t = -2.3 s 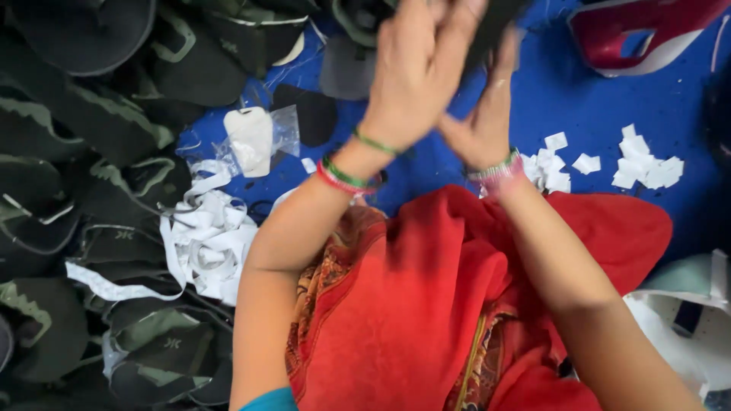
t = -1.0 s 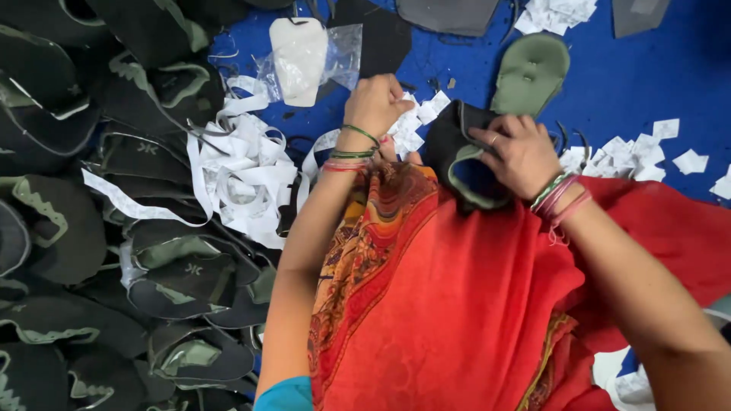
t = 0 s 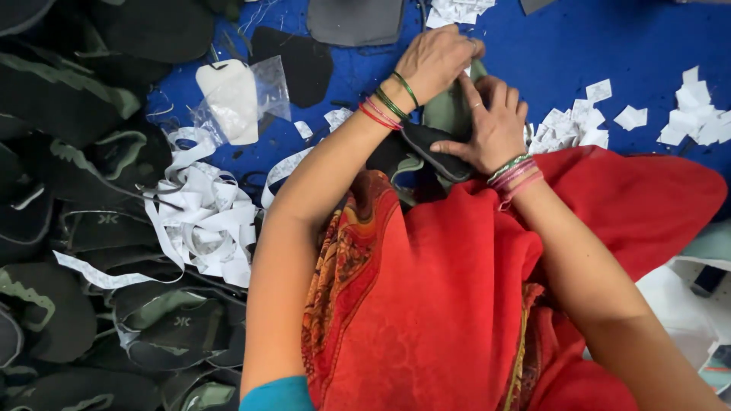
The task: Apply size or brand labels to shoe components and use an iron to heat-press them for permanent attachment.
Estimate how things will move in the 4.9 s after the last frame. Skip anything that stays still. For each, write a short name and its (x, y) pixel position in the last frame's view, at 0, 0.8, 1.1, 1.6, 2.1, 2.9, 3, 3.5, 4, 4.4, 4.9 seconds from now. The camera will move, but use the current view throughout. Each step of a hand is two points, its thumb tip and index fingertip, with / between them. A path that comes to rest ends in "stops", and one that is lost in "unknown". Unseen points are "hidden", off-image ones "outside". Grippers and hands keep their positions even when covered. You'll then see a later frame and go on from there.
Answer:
pink and white electric iron: outside outside outside outside (489, 95) (496, 93) (497, 87) (528, 81) outside outside outside
black shoe upper with green tongue: (434, 143) (446, 141) (449, 136) (449, 137) (448, 136) (430, 139) (430, 140) (431, 144) (359, 140) hidden hidden
small white label: (467, 69) (456, 70) (460, 69) (457, 72) (452, 70) (444, 67) hidden hidden hidden hidden hidden
left hand: (465, 60)/(477, 51) (428, 121)/(451, 66) (415, 103)/(452, 64) (411, 98)/(451, 57) (424, 106)/(453, 71) (462, 185)/(454, 129) (463, 184)/(453, 129) (473, 164)/(443, 78) (311, 166)/(302, 146) outside outside
right hand: (433, 147)/(465, 71) (429, 151)/(463, 71) (564, 71)/(601, 56) outside (483, 100)/(504, 43) (481, 115)/(487, 55) (478, 112)/(484, 51) (496, 103)/(514, 48) outside outside (638, 21)/outside

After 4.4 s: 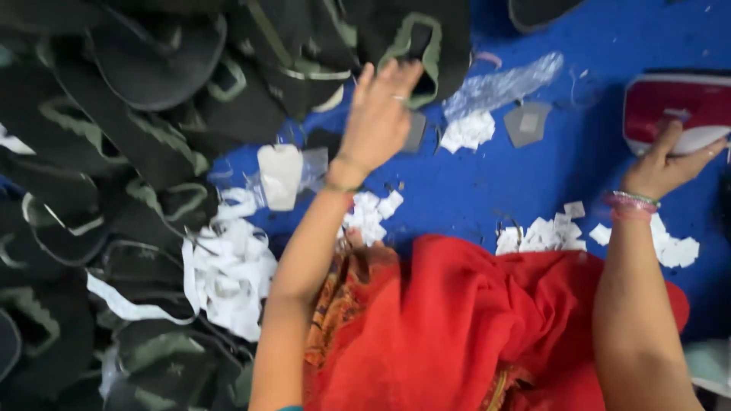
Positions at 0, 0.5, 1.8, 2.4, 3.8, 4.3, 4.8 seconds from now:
pink and white electric iron: (680, 112) (667, 110) hidden hidden hidden (504, 162) (485, 162)
black shoe upper with green tongue: (420, 51) (438, 117) (448, 208) (445, 214) (432, 219) (428, 224) (424, 218)
small white label: hidden hidden hidden (674, 225) (458, 172) (449, 177) (449, 177)
left hand: (399, 108)/(408, 66) (366, 33)/(367, 42) (458, 228)/(463, 198) (457, 228)/(462, 203) (457, 212)/(451, 174) (453, 218)/(446, 183) (452, 258)/(442, 210)
right hand: (673, 132)/(727, 128) (570, 157)/(557, 123) (572, 229)/(567, 219) (683, 230)/(676, 220) (621, 168)/(666, 167) (509, 173)/(536, 149) (461, 186)/(484, 164)

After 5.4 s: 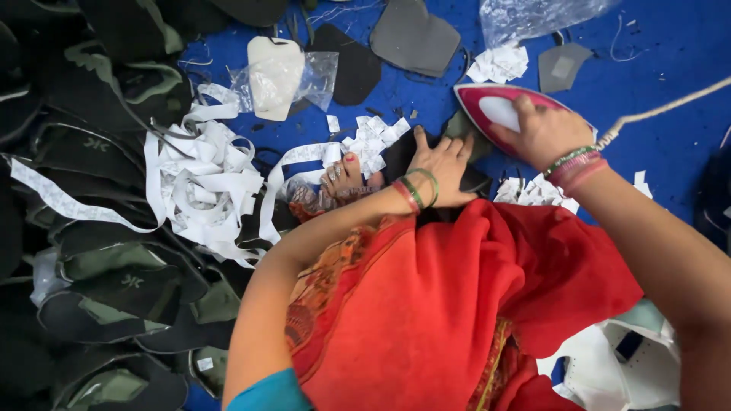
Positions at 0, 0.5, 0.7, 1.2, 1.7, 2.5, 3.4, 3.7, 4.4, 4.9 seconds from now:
pink and white electric iron: (522, 116) (712, 62) (706, 66) (720, 90) outside stops
black shoe upper with green tongue: (443, 158) (455, 176) outside hidden hidden hidden hidden hidden hidden hidden
black shoe upper with green tongue: hidden outside outside outside (393, 27) (463, 171) (470, 228) (451, 211) (432, 160) (475, 162)
black shoe upper with green trim: hidden outside outside outside (376, 25) (430, 79) (440, 32) hidden hidden hidden
white shoe upper with orange and yellow stripes: hidden hidden hidden hidden hidden hidden (697, 138) (697, 138) outside hidden
left hand: (475, 197)/(467, 133) (460, 170)/(451, 153) (343, 70)/(339, 34) outside outside (488, 135)/(468, 127) (504, 210)/(495, 197) (470, 170)/(462, 162) (439, 139)/(423, 123) (489, 184)/(494, 145)
right hand: (496, 128)/(522, 99) (719, 73)/outside (696, 97)/outside (662, 136)/(719, 128) (473, 46)/(465, 23) (634, 181)/(633, 175) (475, 63)/(464, 14) (435, 140)/(450, 62) outside (730, 185)/outside

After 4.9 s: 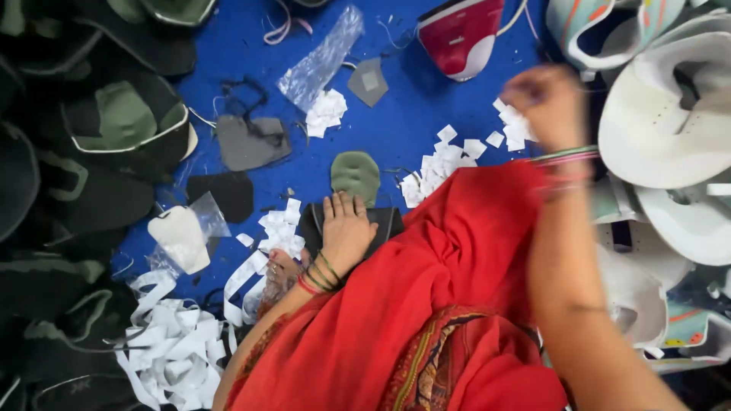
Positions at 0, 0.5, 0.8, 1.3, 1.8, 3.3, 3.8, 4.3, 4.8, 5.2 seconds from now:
pink and white electric iron: (460, 37) (460, 37) (460, 37) (460, 37) (460, 37) (364, 146) (368, 155) (369, 149) (360, 138) (483, 12)
small white label: hidden (449, 134) (409, 147) (334, 170) (332, 172) hidden hidden hidden (332, 174) (332, 174)
left hand: (375, 225)/(355, 197) (368, 227)/(353, 197) (364, 223)/(350, 198) (357, 224)/(347, 205) (362, 204)/(335, 178) (370, 206)/(345, 183) (386, 234)/(364, 203) (386, 229)/(355, 201) (391, 221)/(345, 178) (355, 224)/(346, 203)
right hand: (532, 95)/(539, 80) (453, 131)/(455, 127) (420, 144)/(419, 133) (345, 163)/(328, 157) (354, 169)/(340, 158) (356, 172)/(374, 147) (359, 182)/(371, 155) (360, 175)/(372, 146) (348, 157)/(366, 129) (478, 30)/(498, 13)

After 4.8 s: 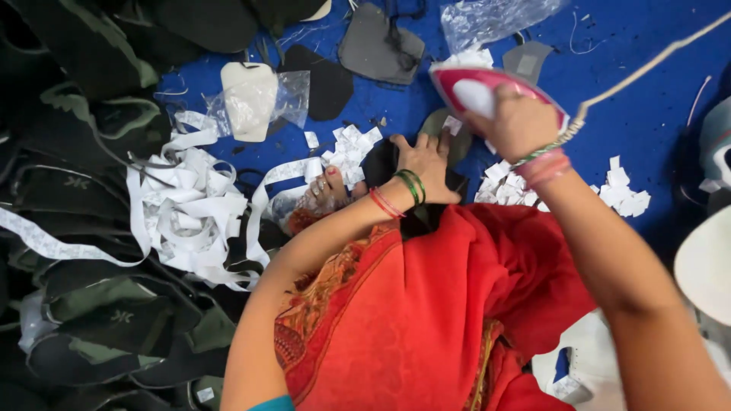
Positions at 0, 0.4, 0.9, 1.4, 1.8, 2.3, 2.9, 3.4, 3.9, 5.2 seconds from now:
pink and white electric iron: (498, 100) (702, 67) (684, 111) (683, 103) (665, 96) (665, 96) (665, 96) (665, 96) (665, 96) (532, 95)
black shoe upper with green tongue: hidden hidden outside outside outside (498, 75) (442, 173) (436, 160) (424, 157) (424, 158)
small white label: hidden hidden hidden hidden hidden hidden hidden (531, 145) (460, 111) (472, 116)
left hand: (457, 198)/(442, 127) (439, 182)/(436, 154) outside outside outside (407, 129)/(385, 51) (444, 137)/(419, 138) (451, 152)/(458, 125) (453, 155)/(454, 111) (459, 200)/(448, 160)
right hand: (471, 110)/(510, 96) (694, 82)/(717, 80) (654, 123)/(663, 122) (624, 140)/(655, 136) (628, 390)/(599, 361) (521, 113)/(505, 95) (562, 157)/(563, 158) (530, 142)/(535, 140) (468, 110)/(470, 108) (487, 116)/(526, 92)

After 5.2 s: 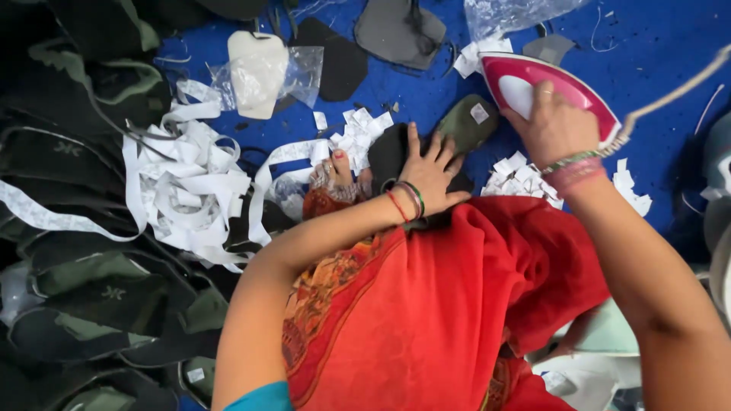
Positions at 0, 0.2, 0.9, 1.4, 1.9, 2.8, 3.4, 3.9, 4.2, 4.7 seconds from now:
pink and white electric iron: (548, 97) (524, 126) (538, 106) (576, 117) (527, 117) (702, 52) (655, 67) stops
black shoe upper with green tongue: (434, 154) (427, 162) (434, 163) (439, 163) (429, 169) (444, 161) (440, 201) hidden hidden hidden
long clear plastic bag: (514, 14) (514, 14) (514, 14) (514, 14) (514, 14) (514, 14) (514, 14) (514, 14) (544, 4) hidden
left hand: (467, 197)/(457, 157) (468, 194)/(460, 155) (459, 163)/(460, 144) (475, 153)/(469, 153) (458, 180)/(462, 173) (470, 156)/(465, 149) (445, 173)/(458, 155) outside outside outside
right hand: (501, 115)/(542, 93) (483, 134)/(515, 112) (528, 111)/(561, 96) (595, 122)/(606, 125) (495, 132)/(526, 102) (635, 92)/(680, 92) (529, 165)/(546, 163) (445, 92)/(464, 68) (521, 56)/(522, 45) outside

